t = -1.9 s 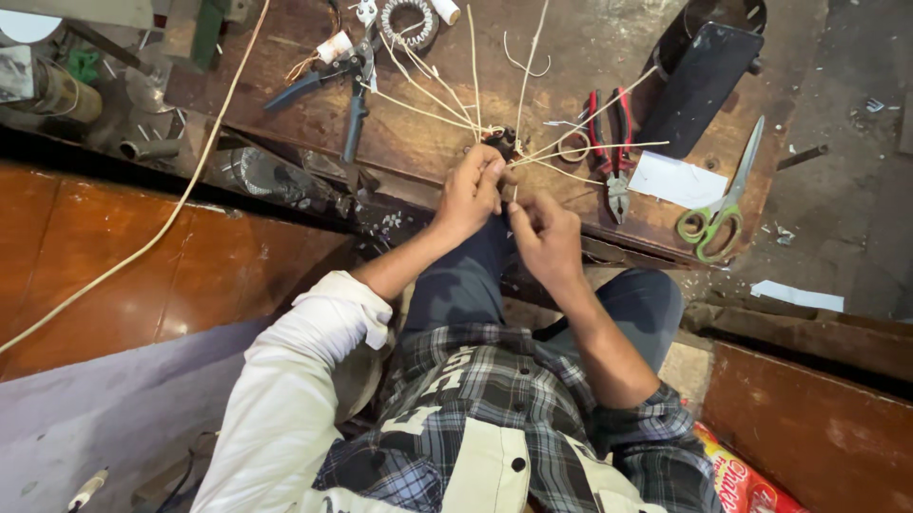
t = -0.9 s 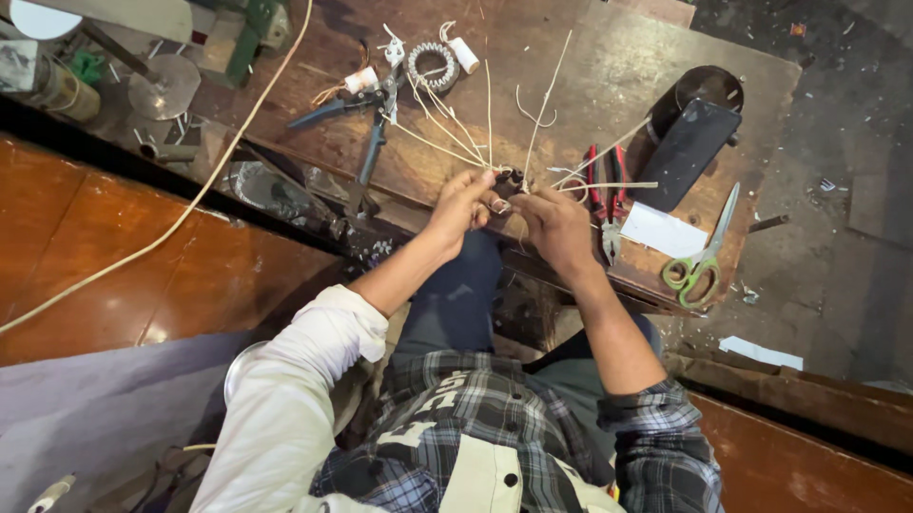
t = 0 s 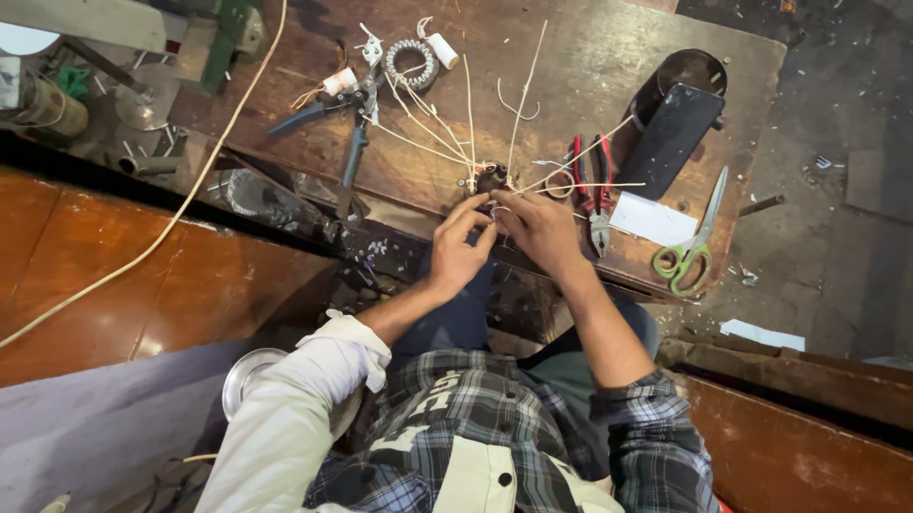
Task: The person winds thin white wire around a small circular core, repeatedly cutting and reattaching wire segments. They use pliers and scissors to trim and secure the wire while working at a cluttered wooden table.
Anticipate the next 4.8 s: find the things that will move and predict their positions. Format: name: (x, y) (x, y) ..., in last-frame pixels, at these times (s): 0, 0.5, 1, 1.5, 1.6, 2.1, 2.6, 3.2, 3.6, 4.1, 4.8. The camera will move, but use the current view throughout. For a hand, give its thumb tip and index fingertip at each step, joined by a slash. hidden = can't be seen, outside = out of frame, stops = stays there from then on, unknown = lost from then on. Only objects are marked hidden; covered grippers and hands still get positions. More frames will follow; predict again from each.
small motor stator with cream lead wires: (491, 180) (492, 179) (492, 180) (490, 181) (487, 180) (493, 182) (491, 172) (498, 173) (500, 175) (493, 172) (505, 168)
left hand: (492, 224)/(489, 218) (493, 221)/(489, 214) (491, 223)/(486, 217) (491, 220)/(486, 217) (489, 218)/(484, 215) (492, 206)/(494, 204) (489, 191)/(489, 194) (482, 191)/(481, 186) (493, 213)/(501, 209) (493, 212)/(484, 213) (498, 176)/(495, 181)
right hand: (498, 213)/(497, 191) (510, 206)/(501, 191) (503, 215)/(498, 195) (510, 228)/(512, 211) (512, 224)/(513, 217) (521, 184)/(527, 189) (499, 198)/(515, 198) (494, 237)/(506, 230) (486, 259)/(491, 251) (488, 239)/(500, 237) (504, 238)/(523, 224)

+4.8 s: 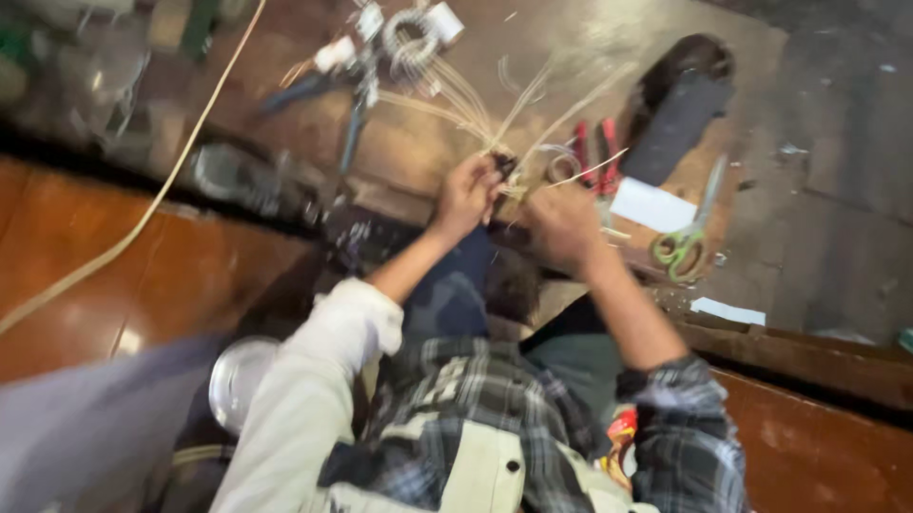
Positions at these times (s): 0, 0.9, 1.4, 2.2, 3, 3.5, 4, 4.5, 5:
small motor stator with cream lead wires: (502, 170) (491, 172) (502, 183) (501, 186) (492, 187) (491, 189) (505, 211) (494, 197) (472, 193)
green-handled scissors: (692, 232) (713, 233) (517, 244) (498, 216) (724, 236) (690, 256) stops
thin white binding thread: hidden (494, 231) (481, 248) hidden (479, 308) (472, 337) stops
left hand: (494, 177)/(490, 182) (472, 196)/(472, 188) (481, 202)/(471, 200) (489, 221)/(484, 220) (474, 296)/(471, 275) (505, 212)/(519, 190) (556, 255)/(574, 241) (497, 209)/(484, 175) (470, 143)/(475, 137)
right hand: (503, 244)/(524, 231) (712, 247)/(729, 217) (502, 277)/(533, 236) (482, 265)/(516, 214) (700, 258)/(729, 238) (491, 319)/(491, 306) (547, 261)/(557, 235) (585, 283)/(575, 275) (494, 306)/(485, 298)

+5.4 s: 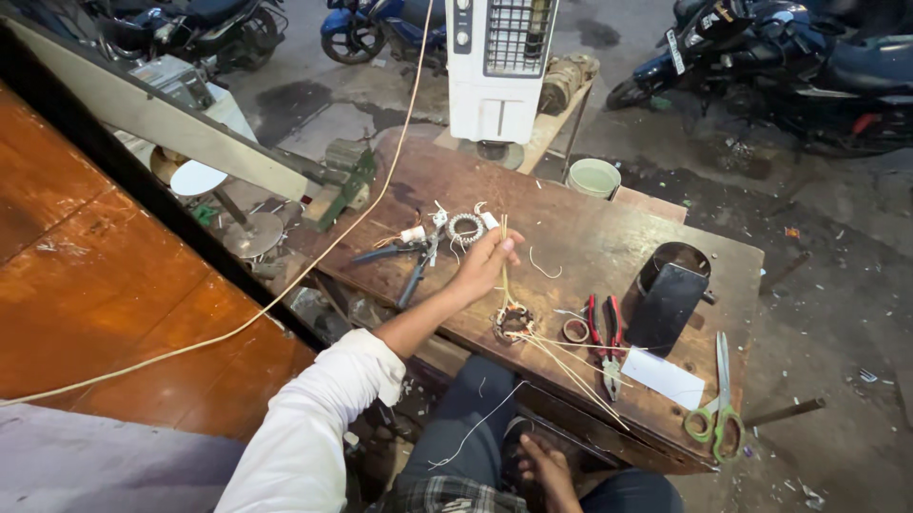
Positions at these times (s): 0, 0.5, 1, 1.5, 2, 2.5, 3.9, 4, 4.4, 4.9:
left hand: (511, 241)/(520, 241) (510, 262)/(482, 225) (517, 332)/(541, 303) (523, 337)/(532, 319) (518, 390)/(525, 382) (552, 371)/(561, 358) (611, 348)/(612, 351) (608, 350)/(608, 354) (607, 353)/(607, 366) (601, 358)/(599, 369)
right hand: (519, 429)/(515, 427) (523, 426)/(519, 423) (537, 385)/(541, 368) (534, 349)/(542, 331) (525, 339)/(543, 314) (627, 357)/(625, 344) (619, 352)/(616, 344) (617, 353)/(612, 346) stops

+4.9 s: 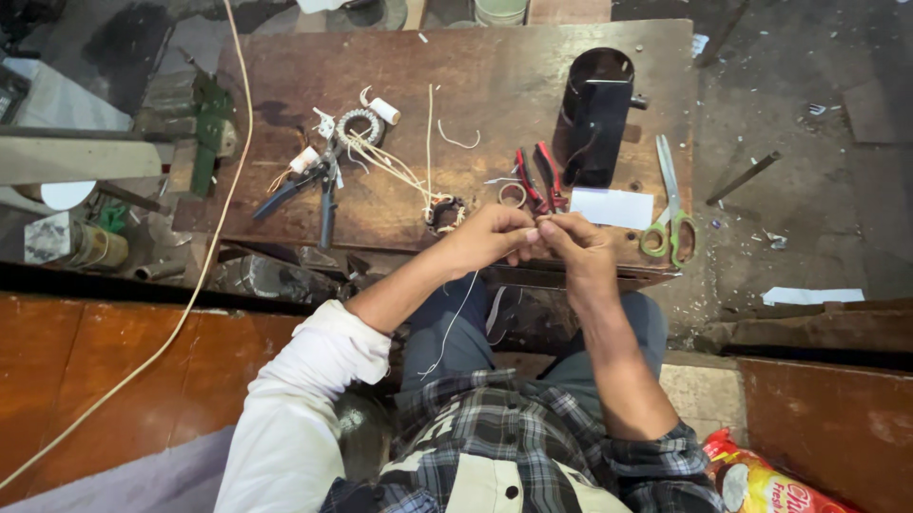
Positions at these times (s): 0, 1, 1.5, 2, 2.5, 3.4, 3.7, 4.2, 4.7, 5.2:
left hand: (538, 234)/(540, 245) (535, 223)/(542, 224) (533, 231)/(539, 234) (532, 231)/(538, 234) (530, 226)/(536, 230) (520, 234)/(523, 239) (521, 228)/(525, 235) (528, 245)/(536, 240) (525, 240)/(533, 228) (523, 236)/(536, 238)
right hand: (547, 228)/(543, 220) (575, 208)/(569, 190) (584, 210)/(570, 207) (575, 208)/(574, 190) (579, 207)/(578, 194) (560, 239)/(562, 226) (550, 233)/(556, 226) (552, 238)/(558, 229) (534, 250)/(541, 244) (543, 232)/(536, 219)

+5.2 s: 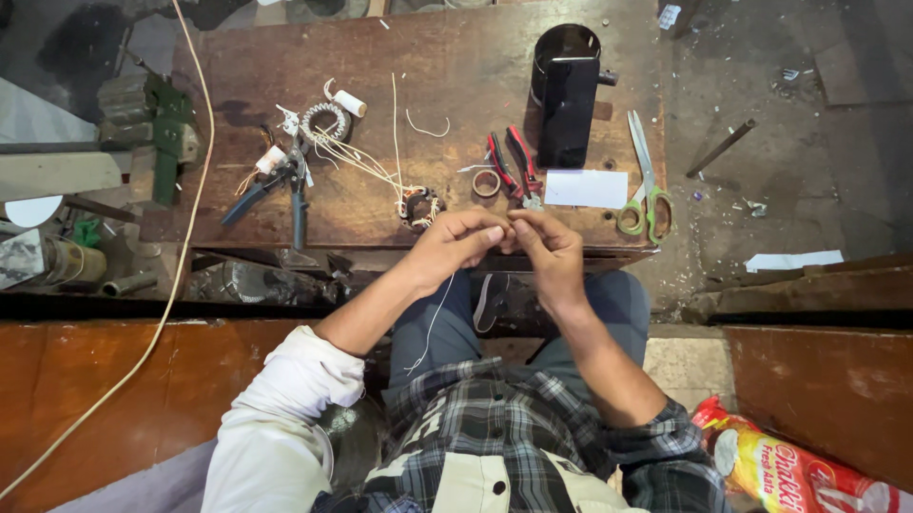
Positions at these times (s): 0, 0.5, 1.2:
right hand: (519, 226)/(511, 214) (501, 239)/(507, 208) (522, 238)/(513, 226)

